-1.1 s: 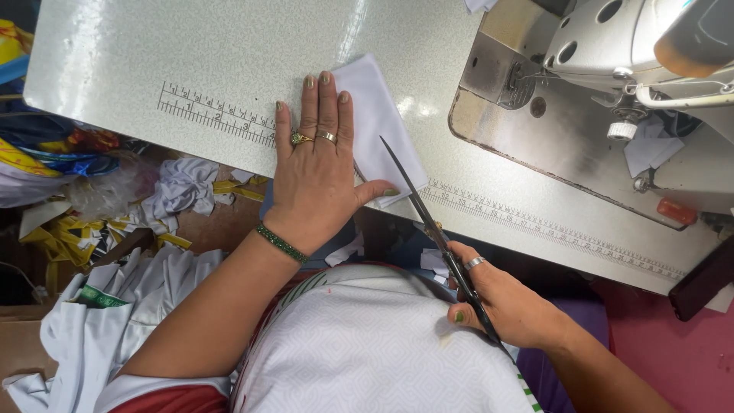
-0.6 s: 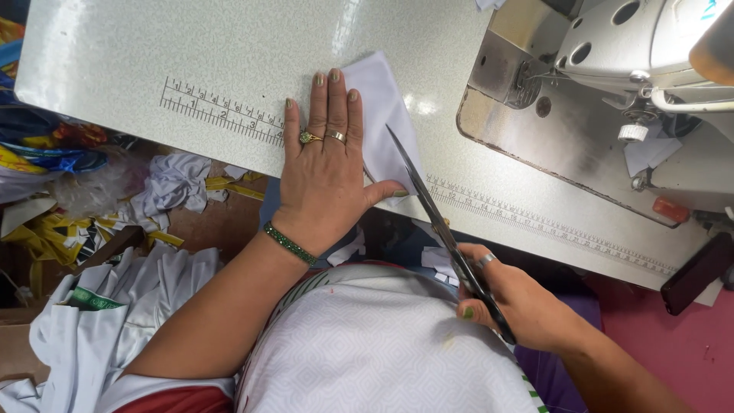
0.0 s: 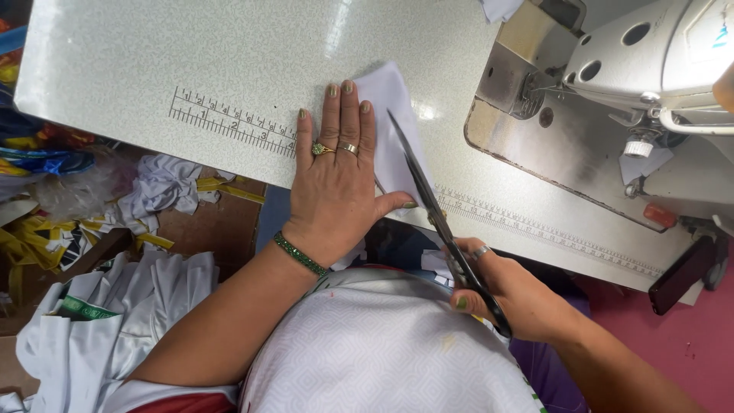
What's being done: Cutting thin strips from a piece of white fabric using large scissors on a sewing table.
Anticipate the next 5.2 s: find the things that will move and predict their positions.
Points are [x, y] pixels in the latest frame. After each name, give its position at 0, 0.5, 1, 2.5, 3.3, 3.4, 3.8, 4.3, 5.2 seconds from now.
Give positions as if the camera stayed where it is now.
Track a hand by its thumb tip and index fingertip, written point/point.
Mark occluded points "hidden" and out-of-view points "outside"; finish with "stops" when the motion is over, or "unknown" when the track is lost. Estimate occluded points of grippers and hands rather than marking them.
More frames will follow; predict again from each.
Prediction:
large black-handled scissors: [443, 226] [437, 212] [427, 190] [453, 175] [611, 227] [609, 221] [611, 220] [609, 221] [506, 261]
folded white fabric piece: [390, 132] [394, 132] [394, 134] [400, 135] [433, 148] [426, 120] [431, 130] [394, 120] [410, 143]
left hand: [414, 201]/[368, 101] [413, 201]/[367, 101] [410, 201]/[367, 100] [409, 199]/[366, 99] [438, 93]/[434, 40] [434, 153]/[426, 103] [432, 178]/[432, 122] [458, 185]/[454, 125] [354, 104]/[353, 113]
right hand: [448, 295]/[442, 256] [431, 278]/[435, 246] [425, 257]/[429, 219] [471, 241]/[463, 214] [580, 274]/[610, 246] [580, 276]/[608, 243] [577, 272]/[610, 243] [577, 271]/[603, 244] [527, 341]/[513, 278]

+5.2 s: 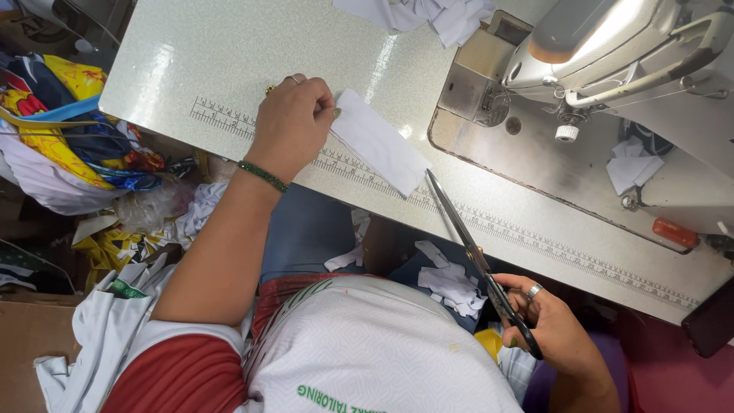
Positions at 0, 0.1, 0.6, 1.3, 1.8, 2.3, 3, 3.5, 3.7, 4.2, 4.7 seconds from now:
large black-handled scissors: [479, 259] [479, 260] [478, 261] [496, 277] [482, 277] [440, 242] [443, 252] [428, 232] [430, 232] [425, 225] [419, 213]
folded white fabric piece: [376, 142] [376, 143] [375, 144] [382, 142] [384, 140] [382, 140] [381, 144] [389, 158] [391, 162] [396, 170] [397, 178]
left hand: [328, 110]/[327, 116] [327, 113]/[326, 118] [327, 116]/[322, 121] [394, 182]/[379, 127] [392, 191]/[363, 110] [396, 190]/[361, 107] [397, 194]/[364, 112] [403, 209]/[371, 125] [403, 212]/[373, 128] [405, 225]/[380, 139] [405, 234]/[384, 151]
right hand: [496, 337]/[491, 280] [503, 336]/[492, 279] [494, 338]/[490, 280] [524, 362]/[501, 294] [510, 354]/[485, 297] [447, 309]/[447, 255] [444, 309]/[446, 284] [422, 283]/[429, 254] [425, 286]/[432, 264] [415, 274]/[421, 257] [407, 263]/[417, 243]

